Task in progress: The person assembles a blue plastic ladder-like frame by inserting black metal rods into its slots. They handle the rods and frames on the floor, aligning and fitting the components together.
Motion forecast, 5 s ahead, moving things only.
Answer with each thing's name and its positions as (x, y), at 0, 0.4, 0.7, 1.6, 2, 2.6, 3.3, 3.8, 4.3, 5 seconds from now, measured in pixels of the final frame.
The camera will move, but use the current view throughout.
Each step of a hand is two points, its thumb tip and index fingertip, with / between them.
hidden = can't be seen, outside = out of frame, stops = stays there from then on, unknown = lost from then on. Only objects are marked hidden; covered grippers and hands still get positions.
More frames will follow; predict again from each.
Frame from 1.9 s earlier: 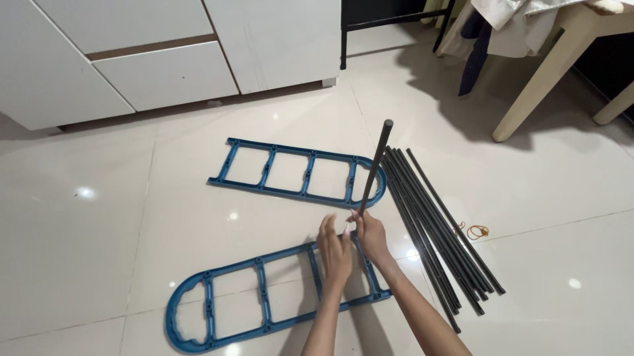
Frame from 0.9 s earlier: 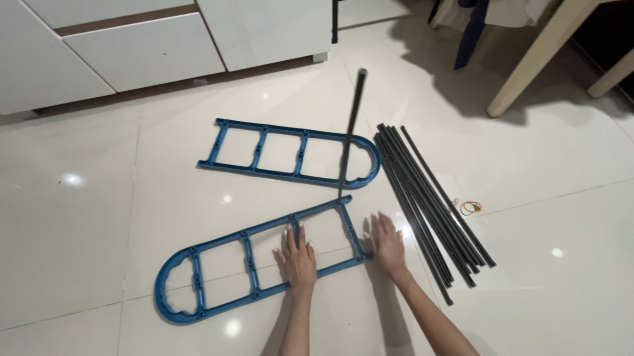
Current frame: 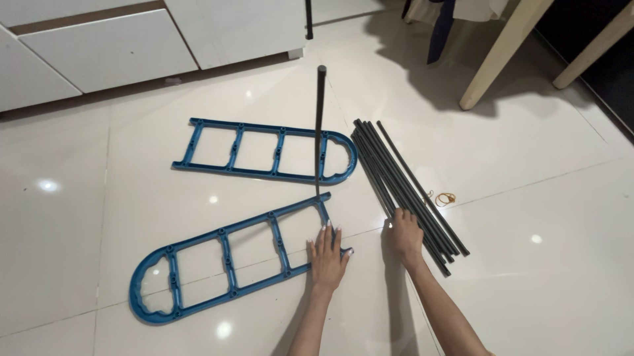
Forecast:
black metal rod: (391, 206) (391, 204) (385, 176) (374, 159) (358, 162) (351, 166) (338, 177) (337, 178) (337, 177) (323, 178)
left hand: (351, 252)/(339, 229) (339, 253)/(327, 229) (334, 254)/(318, 230) (327, 252)/(317, 231) (328, 252)/(316, 231) (308, 238)/(304, 218) (340, 186)/(343, 173) (339, 188)/(343, 183) (340, 188)/(342, 185) (326, 189)/(331, 186)
right hand: (390, 221)/(398, 217) (394, 218)/(399, 216) (385, 206)/(387, 199) (336, 199)/(344, 195) (329, 202)/(335, 196) (326, 204)/(333, 197) (333, 211)/(332, 194) (335, 212)/(333, 207) (337, 213)/(332, 207) (328, 212)/(325, 209)

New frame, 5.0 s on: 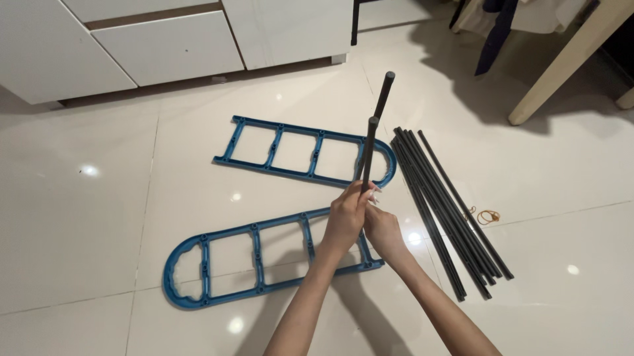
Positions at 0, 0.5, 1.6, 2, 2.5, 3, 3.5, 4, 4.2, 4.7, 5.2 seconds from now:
black metal rod: (375, 120) (375, 120) (375, 120) (375, 120) (375, 120) (375, 120) (375, 120) (375, 120) (348, 127) (340, 121) (340, 121)
black metal rod: (366, 179) (383, 183) (373, 178) (373, 178) (373, 178) (373, 178) (373, 178) (373, 178) (365, 157) (361, 152) (361, 152)
black metal rod: hidden hidden (424, 213) (424, 213) (420, 212) (433, 169) (441, 189) (417, 198) (418, 201) (393, 183) (398, 187)
left hand: (368, 191)/(373, 188) (383, 192)/(386, 188) (413, 236)/(408, 225) (425, 238)/(424, 224) (423, 233)/(420, 218) (435, 212)/(434, 206) (415, 231)/(412, 220) (352, 270)/(353, 257) (350, 257)/(351, 245) (348, 253)/(350, 237) (344, 253)/(350, 240)
right hand: (363, 215)/(361, 211) (370, 217)/(368, 214) (433, 236)/(436, 226) (435, 252)/(440, 241) (432, 244)/(439, 238) (433, 228)/(437, 216) (400, 235)/(402, 225) (385, 246)/(388, 243) (381, 244)/(385, 240) (367, 233)/(368, 225) (366, 234)/(368, 228)

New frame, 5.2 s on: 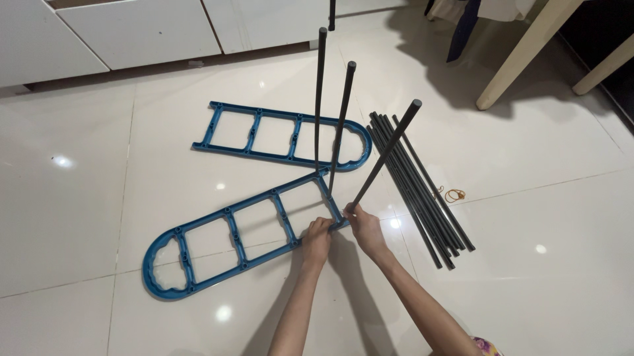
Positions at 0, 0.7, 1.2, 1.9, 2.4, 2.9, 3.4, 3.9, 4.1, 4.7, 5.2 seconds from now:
blue plastic ladder-like frame: (245, 236) (244, 235) (244, 235) (244, 235) (244, 235) (244, 235) (244, 235) (244, 233) (241, 235) (213, 228) (208, 211)
black metal rod: (318, 103) (318, 103) (318, 103) (318, 103) (318, 103) (318, 103) (318, 103) (318, 103) (318, 101) (349, 101) (364, 118)
black metal rod: (339, 133) (339, 133) (339, 133) (339, 133) (339, 133) (339, 133) (339, 133) (339, 133) (341, 131) (372, 131) (383, 144)
black metal rod: (376, 168) (368, 169) (365, 174) (358, 173) (367, 178) (361, 175) (361, 174) (372, 170) (377, 166) (406, 163) (411, 174)
left hand: (326, 234)/(332, 221) (333, 213)/(335, 195) (358, 199)/(359, 188) (355, 197)/(357, 191) (359, 199)/(358, 189) (357, 199)/(358, 190) (351, 208)/(351, 200) (311, 235)/(313, 230) (310, 238)/(312, 231) (298, 237)/(311, 226) (300, 234)/(302, 235)

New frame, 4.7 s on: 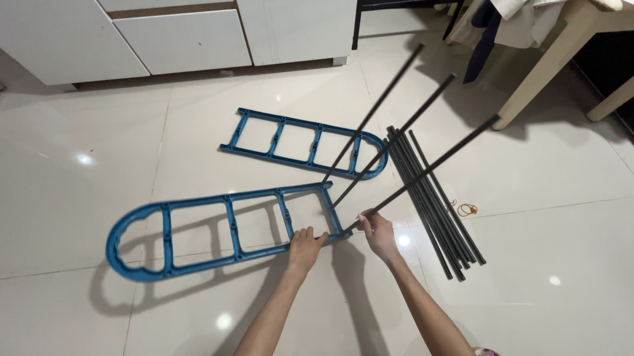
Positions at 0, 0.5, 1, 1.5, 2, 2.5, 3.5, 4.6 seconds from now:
blue plastic ladder-like frame: (233, 227) (230, 210) (222, 197) (212, 193) (207, 189) (164, 198) (194, 187) (187, 182)
black metal rod: (371, 115) (384, 131) (376, 154) (375, 159) (372, 165) (331, 177) (313, 194) (305, 189)
black metal rod: (391, 142) (401, 156) (387, 181) (383, 187) (378, 192) (332, 204) (314, 217) (306, 213)
black metal rod: (420, 176) (424, 187) (402, 212) (395, 222) (390, 225) (340, 235) (316, 248) (313, 244)
left hand: (312, 242)/(324, 233) (314, 239)/(316, 240) (287, 250)/(289, 249) (289, 240)/(290, 240) (293, 242)/(293, 229) (320, 240)/(324, 212) (315, 258)/(306, 222) (322, 192)/(324, 174)
right hand: (361, 217)/(362, 217) (365, 217)/(363, 217) (370, 218)/(368, 219) (408, 201)/(399, 199) (397, 207)/(390, 203) (353, 218)/(348, 217) (377, 236)/(386, 223) (357, 189)/(363, 172)

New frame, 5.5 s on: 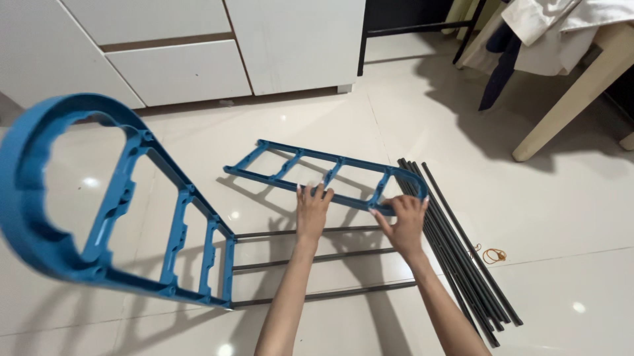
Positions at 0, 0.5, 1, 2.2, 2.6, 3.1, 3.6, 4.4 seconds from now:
blue plastic ladder-like frame: (176, 238) (176, 238) (176, 238) (176, 238) (180, 233) (157, 246) (140, 260) (118, 268)
blue plastic ladder-like frame: (331, 178) (380, 161) (414, 163) (455, 160) (488, 181) (507, 191) (490, 180) (478, 163)
black metal rod: (315, 230) (315, 230) (315, 230) (315, 230) (320, 236) (301, 234) (292, 240) (296, 242)
black metal rod: (319, 258) (319, 258) (319, 258) (319, 258) (319, 265) (302, 264) (297, 267) (294, 272)
black metal rod: (325, 296) (325, 296) (325, 296) (325, 296) (323, 299) (306, 293) (304, 300) (300, 310)
left hand: (320, 203)/(329, 190) (374, 199)/(375, 185) (422, 212)/(417, 190) (404, 276)/(398, 260) (348, 305)/(346, 271) (335, 291)/(324, 261) (335, 249)/(334, 234) (335, 240)/(347, 229)
right hand: (372, 212)/(385, 205) (385, 226)/(410, 208) (365, 223)/(367, 216) (415, 249)/(426, 228) (449, 259)/(459, 244) (446, 257)/(465, 241) (439, 251)/(455, 232) (460, 239)/(475, 220)

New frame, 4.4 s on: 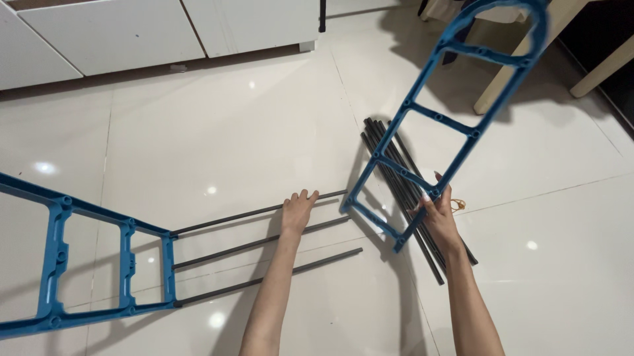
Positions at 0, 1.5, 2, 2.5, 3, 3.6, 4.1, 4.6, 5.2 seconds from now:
blue plastic ladder-like frame: (56, 259) (58, 279) (59, 281) (68, 287) (65, 287) (73, 267) (72, 272) stops
blue plastic ladder-like frame: (440, 119) (433, 139) (417, 153) (402, 156) (394, 159) (406, 158) (408, 164) (426, 171) (419, 175)
left hand: (303, 206)/(314, 193) (303, 201)/(309, 188) (304, 198)/(309, 186) (304, 201)/(314, 187) (307, 196)/(316, 183) (309, 199)/(322, 183) (312, 199)/(323, 186) (318, 200)/(330, 187) (315, 203)/(331, 189)
right hand: (422, 196)/(437, 176) (402, 211)/(416, 196) (382, 222)/(393, 196) (371, 216)/(377, 200) (372, 230)/(365, 198) (364, 236)/(377, 205) (345, 209)/(356, 191) (356, 202)/(360, 187) (356, 203)/(360, 187)

